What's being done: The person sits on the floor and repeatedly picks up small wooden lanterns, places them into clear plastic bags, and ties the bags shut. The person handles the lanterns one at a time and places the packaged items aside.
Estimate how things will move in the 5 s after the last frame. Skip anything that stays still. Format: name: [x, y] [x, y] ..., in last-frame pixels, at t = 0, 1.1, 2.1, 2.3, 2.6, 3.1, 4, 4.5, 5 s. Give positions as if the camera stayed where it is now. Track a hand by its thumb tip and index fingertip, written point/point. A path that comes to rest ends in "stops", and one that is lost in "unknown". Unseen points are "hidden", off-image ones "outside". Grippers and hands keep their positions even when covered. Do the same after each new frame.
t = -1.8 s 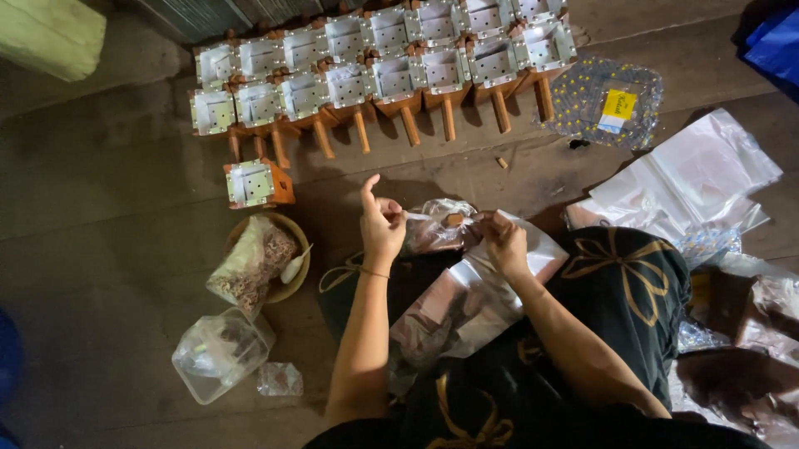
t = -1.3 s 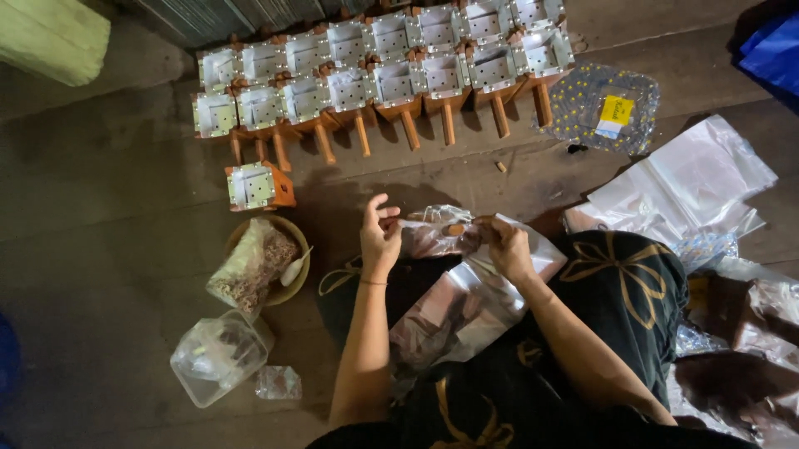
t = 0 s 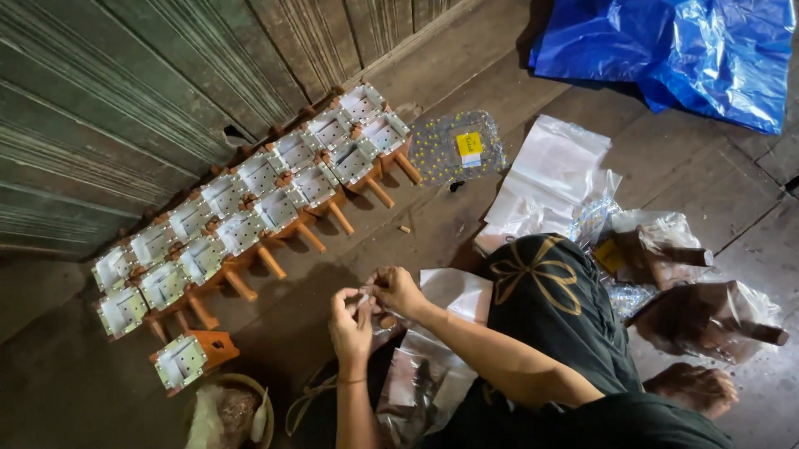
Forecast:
wooden lantern wrapped in clear bag: [380, 322] [379, 318] [375, 312] [373, 313] [390, 286] [664, 151] [643, 186] stops
clear plastic bag: [421, 387] [421, 387] [421, 387] [421, 387] [421, 387] [398, 368] [408, 347] [405, 269] [340, 298]
left hand: [366, 300]/[357, 294] [354, 299]/[345, 282] [349, 304]/[340, 288] [347, 308]/[332, 287] [368, 338]/[352, 324] [373, 364]/[371, 348] [406, 314]/[392, 313] [384, 337]/[394, 330] [355, 323]/[363, 332]
right hand: [361, 285]/[372, 292] [365, 296]/[366, 291] [375, 292]/[374, 289] [374, 320]/[363, 305] [404, 290]/[408, 282] [686, 142]/[692, 160] [409, 355]/[391, 292] [443, 258]/[455, 256] [440, 302]/[454, 224]

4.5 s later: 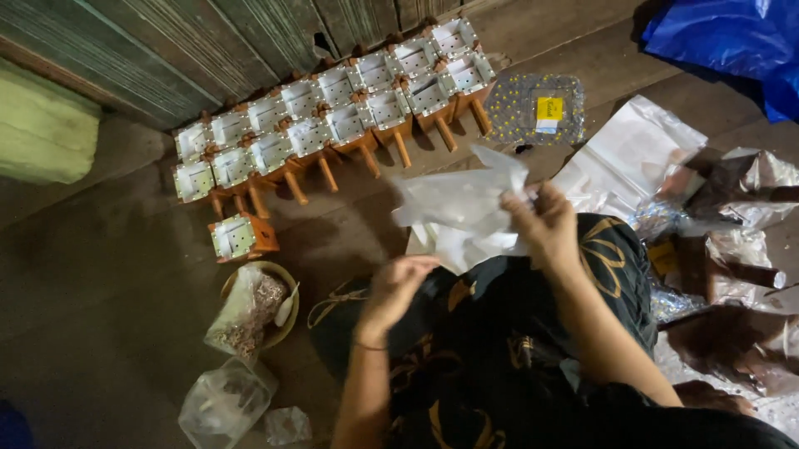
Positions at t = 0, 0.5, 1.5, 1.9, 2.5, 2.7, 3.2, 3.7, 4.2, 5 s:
wooden lantern with metal top: [241, 237] [241, 237] [241, 237] [241, 237] [241, 237] [241, 237] [241, 237] [231, 234] [197, 254] [496, 289]
clear plastic bag: [462, 200] [397, 205] [421, 226] [393, 261] [416, 220] [419, 230] [415, 224] [398, 235] [398, 235] [408, 234]
left hand: [425, 256]/[433, 256] [405, 233]/[408, 244] [395, 246]/[393, 249] [403, 273]/[402, 256] [412, 251]/[411, 248] [379, 252]/[379, 240] [385, 277]/[381, 275] [256, 237]/[198, 233] [226, 275]/[162, 237] [405, 280]/[384, 257]
right hand: [502, 198]/[513, 200] [493, 229]/[529, 157] [454, 221]/[475, 181] [419, 259]/[425, 259] [429, 263]/[438, 246] [463, 224]/[456, 227] [476, 237]/[461, 238] [453, 252]/[447, 225] [423, 240]/[421, 210] [517, 318]/[523, 307]

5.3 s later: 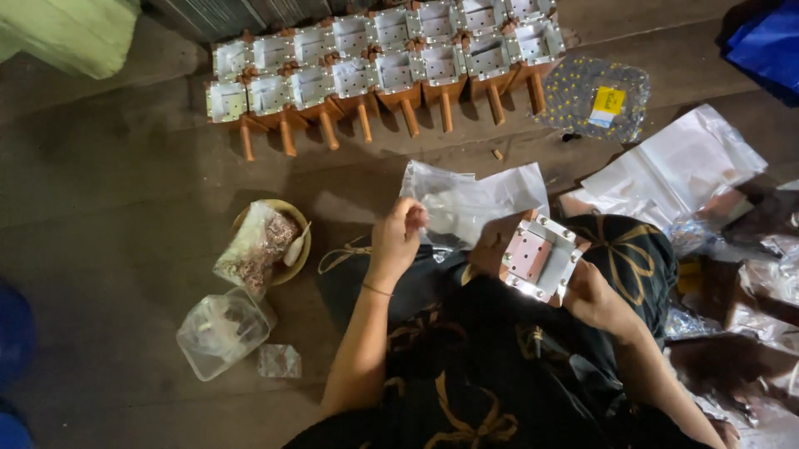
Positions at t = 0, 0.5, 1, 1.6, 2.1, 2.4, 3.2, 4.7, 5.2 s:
wooden lantern with metal top: [537, 257] [465, 255] [464, 243] [459, 221] [454, 202] [434, 217] [444, 218] [458, 213] [453, 220]
clear plastic bag: [439, 202] [417, 219] [425, 214] [424, 212] [432, 194] [443, 215] [444, 215] [455, 211] [450, 217]
left hand: [418, 219]/[423, 209] [416, 225]/[425, 231] [435, 232]/[437, 234] [476, 230]/[476, 234] [449, 233]/[453, 235] [404, 200]/[413, 202] [425, 214]/[425, 221] [444, 201]/[440, 177] [437, 202]/[428, 183]
right hand: [553, 297]/[547, 288] [489, 275]/[490, 243] [495, 261]/[499, 228] [464, 259]/[472, 246] [468, 223]/[474, 226] [449, 218]/[448, 216] [479, 219]/[496, 223] [440, 185]/[441, 183] [459, 197]/[450, 194]

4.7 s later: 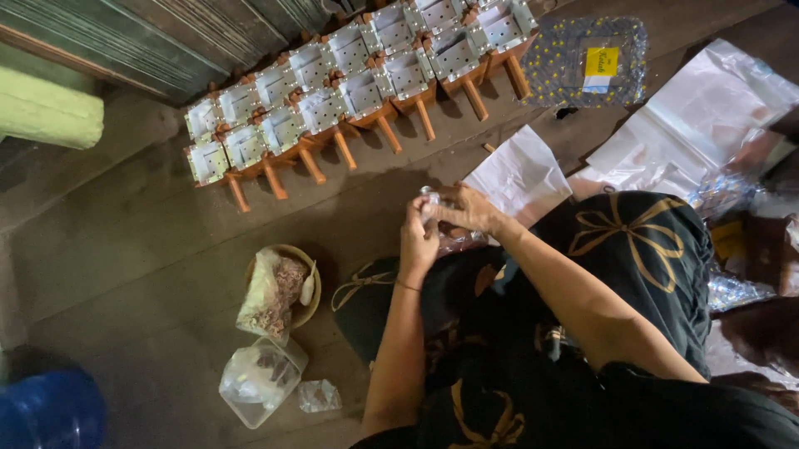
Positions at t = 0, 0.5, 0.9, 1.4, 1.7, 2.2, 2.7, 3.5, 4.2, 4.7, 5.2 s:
wooden lantern with metal top: [452, 231] [449, 239] [440, 249] [437, 238] [437, 232] [436, 240] [429, 236] [422, 238] [414, 236] [424, 236] [740, 188]
clear plastic bag: [449, 227] [447, 236] [441, 246] [437, 235] [437, 230] [434, 239] [428, 233] [421, 234] [412, 233] [423, 232] [745, 183]
clear plastic bag: [518, 177] [518, 177] [518, 177] [518, 177] [518, 177] [518, 177] [518, 177] [518, 177] [518, 177] [518, 177] [502, 187]
left hand: [436, 218]/[426, 196] [431, 219]/[417, 201] [422, 225]/[426, 199] [405, 226]/[409, 206] [395, 236]/[399, 225] [411, 214]/[411, 210] [429, 206]/[426, 207] [420, 214]/[418, 195] [415, 208]/[411, 198] [406, 219]/[402, 205] [449, 211]/[441, 201]
right hand: [426, 209]/[428, 203] [449, 214]/[439, 212] [441, 237]/[434, 218] [462, 219]/[453, 214] [480, 216]/[478, 215] [446, 198]/[448, 193] [424, 212]/[423, 207] [438, 215]/[430, 211] [428, 212]/[432, 200] [435, 226]/[428, 217] [693, 210]/[701, 188]

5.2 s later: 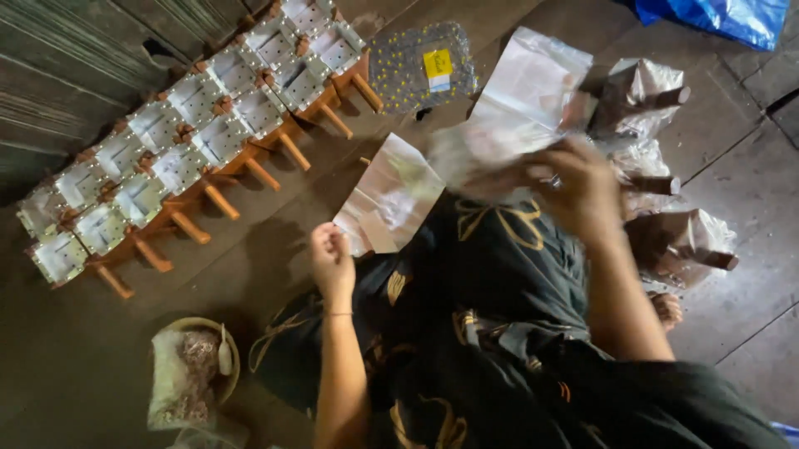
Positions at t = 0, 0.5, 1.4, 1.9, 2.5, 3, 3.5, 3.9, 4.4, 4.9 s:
wooden lantern with metal top: [493, 162] [674, 201] hidden hidden [699, 198] stops
clear plastic bag: [487, 158] [693, 197] hidden hidden [699, 195] stops
clear plastic bag: [390, 197] [411, 200] [389, 197] [382, 212] [356, 223] [363, 217] [366, 235] [358, 279] [369, 275] [416, 232]
left hand: [340, 235]/[330, 227] [529, 191]/[574, 174] [377, 242]/[339, 223] [353, 246]/[342, 242] [344, 263]/[314, 254] [352, 270]/[330, 256] [371, 280]/[297, 239] [386, 273]/[329, 220] [411, 273]/[370, 227] [406, 295]/[363, 249]
right hand: [525, 178]/[523, 158] [585, 232]/[593, 219] unknown

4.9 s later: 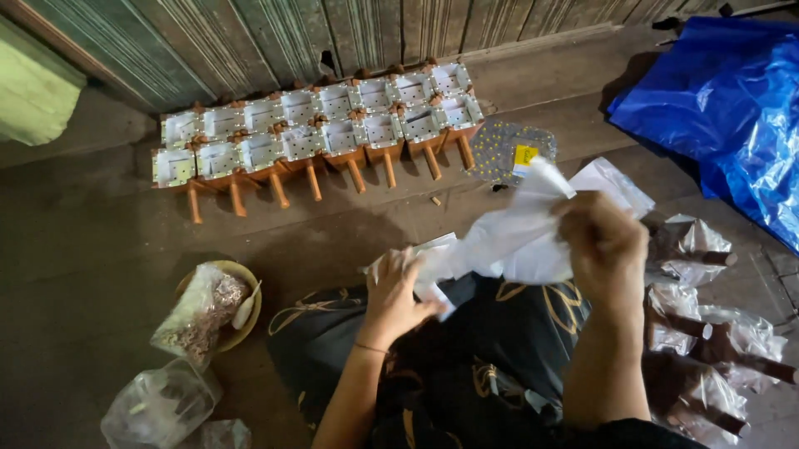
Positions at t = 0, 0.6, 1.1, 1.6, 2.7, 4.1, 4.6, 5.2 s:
clear plastic bag: [518, 237] [482, 233] [458, 249] [392, 247] [314, 265] [390, 256] [401, 248] [353, 275]
spare clear plastic bags: [431, 268] [392, 262] [435, 266] [459, 267] [438, 240] [449, 234] stops
wooden lantern with metal top: [459, 116] [459, 116] [459, 116] [459, 116] [459, 116] [462, 111] [489, 138] [414, 290]
left hand: [448, 312]/[423, 262] [477, 296]/[468, 240] [353, 288]/[421, 243] [352, 242]/[355, 237] [320, 251]/[322, 244] [405, 287]/[395, 290] [388, 273]/[397, 269] [353, 291]/[360, 276]
right hand: [569, 214]/[554, 215] [517, 207]/[519, 208] [525, 209]/[542, 206] [439, 250]/[445, 233] [430, 269]/[446, 247] [456, 145]/[481, 128] [494, 182]/[498, 161] [448, 302]/[434, 255]

